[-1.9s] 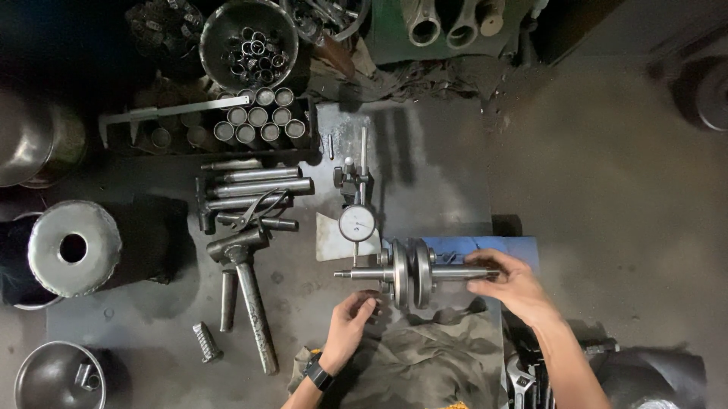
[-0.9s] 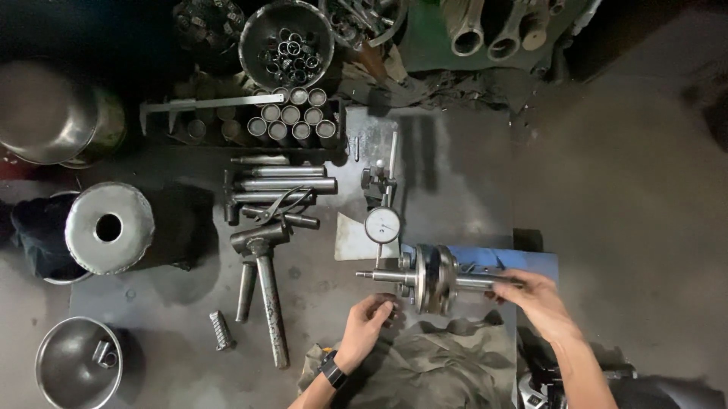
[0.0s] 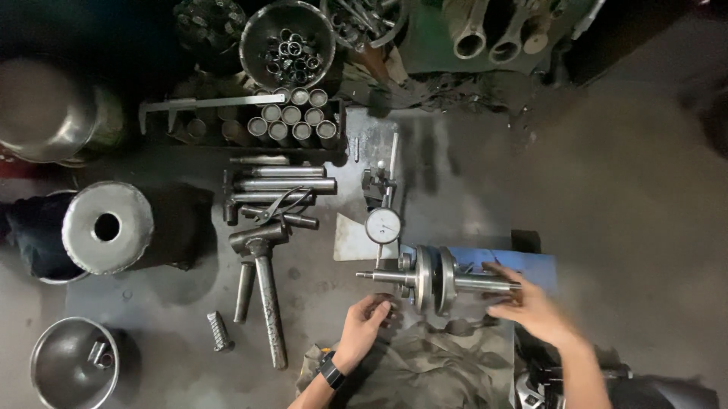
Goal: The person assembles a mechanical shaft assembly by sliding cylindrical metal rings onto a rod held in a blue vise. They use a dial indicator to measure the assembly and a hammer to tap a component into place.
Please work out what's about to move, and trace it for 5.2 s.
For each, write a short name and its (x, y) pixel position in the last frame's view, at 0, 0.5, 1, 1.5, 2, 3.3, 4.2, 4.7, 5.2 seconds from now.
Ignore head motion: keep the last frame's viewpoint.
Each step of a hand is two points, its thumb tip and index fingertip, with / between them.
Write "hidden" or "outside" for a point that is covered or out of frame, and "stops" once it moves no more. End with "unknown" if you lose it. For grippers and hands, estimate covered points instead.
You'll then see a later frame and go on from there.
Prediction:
steel crankshaft with connecting rod: (433, 281) (436, 281) (452, 288) (452, 300) stops
left hand: (387, 305)/(393, 303) (383, 295)/(385, 297) (384, 216)/(374, 168) (383, 213)/(378, 167) stops
right hand: (486, 313)/(483, 266) (470, 276)/(473, 272) (548, 274)/(529, 289) outside/(475, 395) unknown

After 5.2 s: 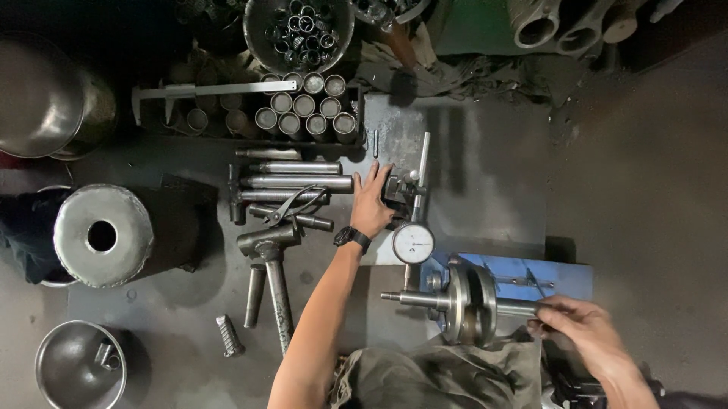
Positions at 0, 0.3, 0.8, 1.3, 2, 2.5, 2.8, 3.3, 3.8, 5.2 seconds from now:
left hand: (395, 212)/(391, 165) (396, 209)/(390, 164) (396, 212)/(390, 165) (400, 291)/(394, 257) (434, 332)/(421, 286) (437, 332)/(423, 289) (437, 333)/(424, 288) stops
right hand: (545, 314)/(537, 311) (546, 319)/(538, 305) (545, 311)/(536, 314) (555, 294)/(541, 297) (537, 319)/(534, 298) (540, 316)/(537, 311) (538, 326)/(538, 304) (538, 310)/(532, 312) (542, 312)/(533, 302) (535, 316)/(532, 304)

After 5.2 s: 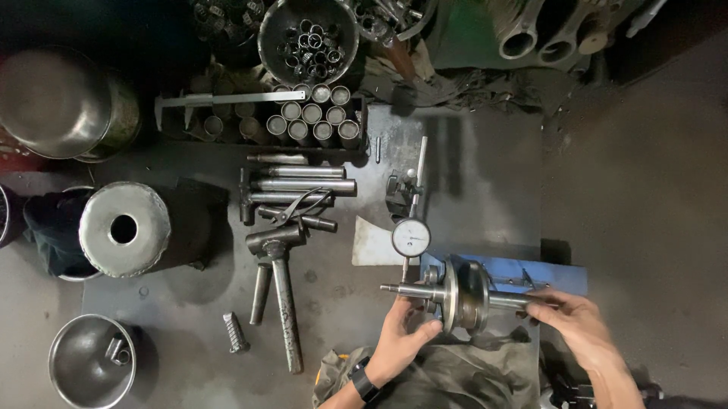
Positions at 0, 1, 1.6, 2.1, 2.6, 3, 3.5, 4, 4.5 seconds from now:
steel crankshaft with connecting rod: (464, 295) (464, 296) (465, 295) (462, 333) (489, 364) (644, 408) outside outside (491, 337)
left hand: (438, 325)/(426, 284) (436, 324)/(427, 288) (423, 315)/(416, 284) (401, 304)/(424, 291) (512, 321)/(526, 331) (594, 388)/(599, 343) (480, 299)/(491, 280) outside/(562, 394) (440, 334)/(439, 315)
right hand: (534, 312)/(532, 301) (531, 307)/(529, 301) (528, 296)/(526, 306) (555, 369)/(550, 378) (524, 379)/(494, 357) outside outside outside (564, 379)/(562, 330)

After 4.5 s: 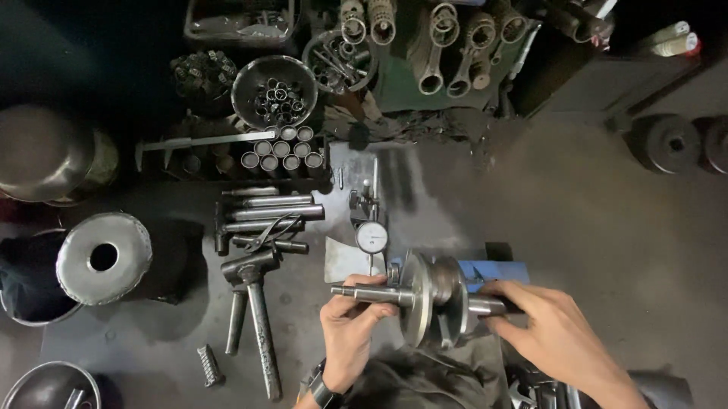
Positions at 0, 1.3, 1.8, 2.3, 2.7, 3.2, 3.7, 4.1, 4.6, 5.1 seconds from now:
steel crankshaft with connecting rod: (431, 301) (414, 277) (411, 281) (415, 280) stops
left hand: (392, 305)/(389, 289) (382, 285)/(382, 282) (389, 295)/(379, 271) stops
right hand: (487, 322)/(483, 287) (456, 282)/(451, 261) (479, 268)/(473, 287) (478, 281)/(475, 280) (479, 273)/(476, 294) (473, 287)/(475, 275) (478, 283)/(477, 278) (485, 269)/(485, 289) (476, 290)/(475, 278) (479, 288)/(479, 285)

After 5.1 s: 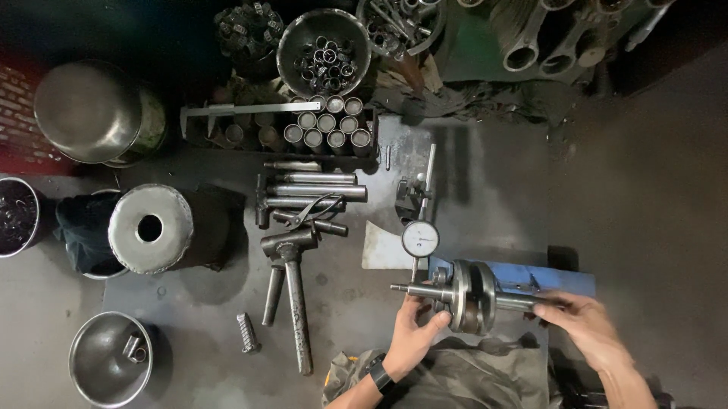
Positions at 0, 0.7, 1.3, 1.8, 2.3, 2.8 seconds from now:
steel crankshaft with connecting rod: (472, 297) (471, 297) (473, 297) (470, 301) (505, 378) (618, 401)
left hand: (447, 315)/(436, 285) (447, 315)/(436, 285) (449, 315)/(437, 284) (430, 303)/(431, 295) (466, 300)/(494, 309) (594, 368)/(601, 321)
right hand: (540, 313)/(539, 307) (539, 313)/(538, 304) (540, 317)/(539, 301) (539, 316)/(537, 306) (592, 354)/(499, 322) outside/(654, 405)

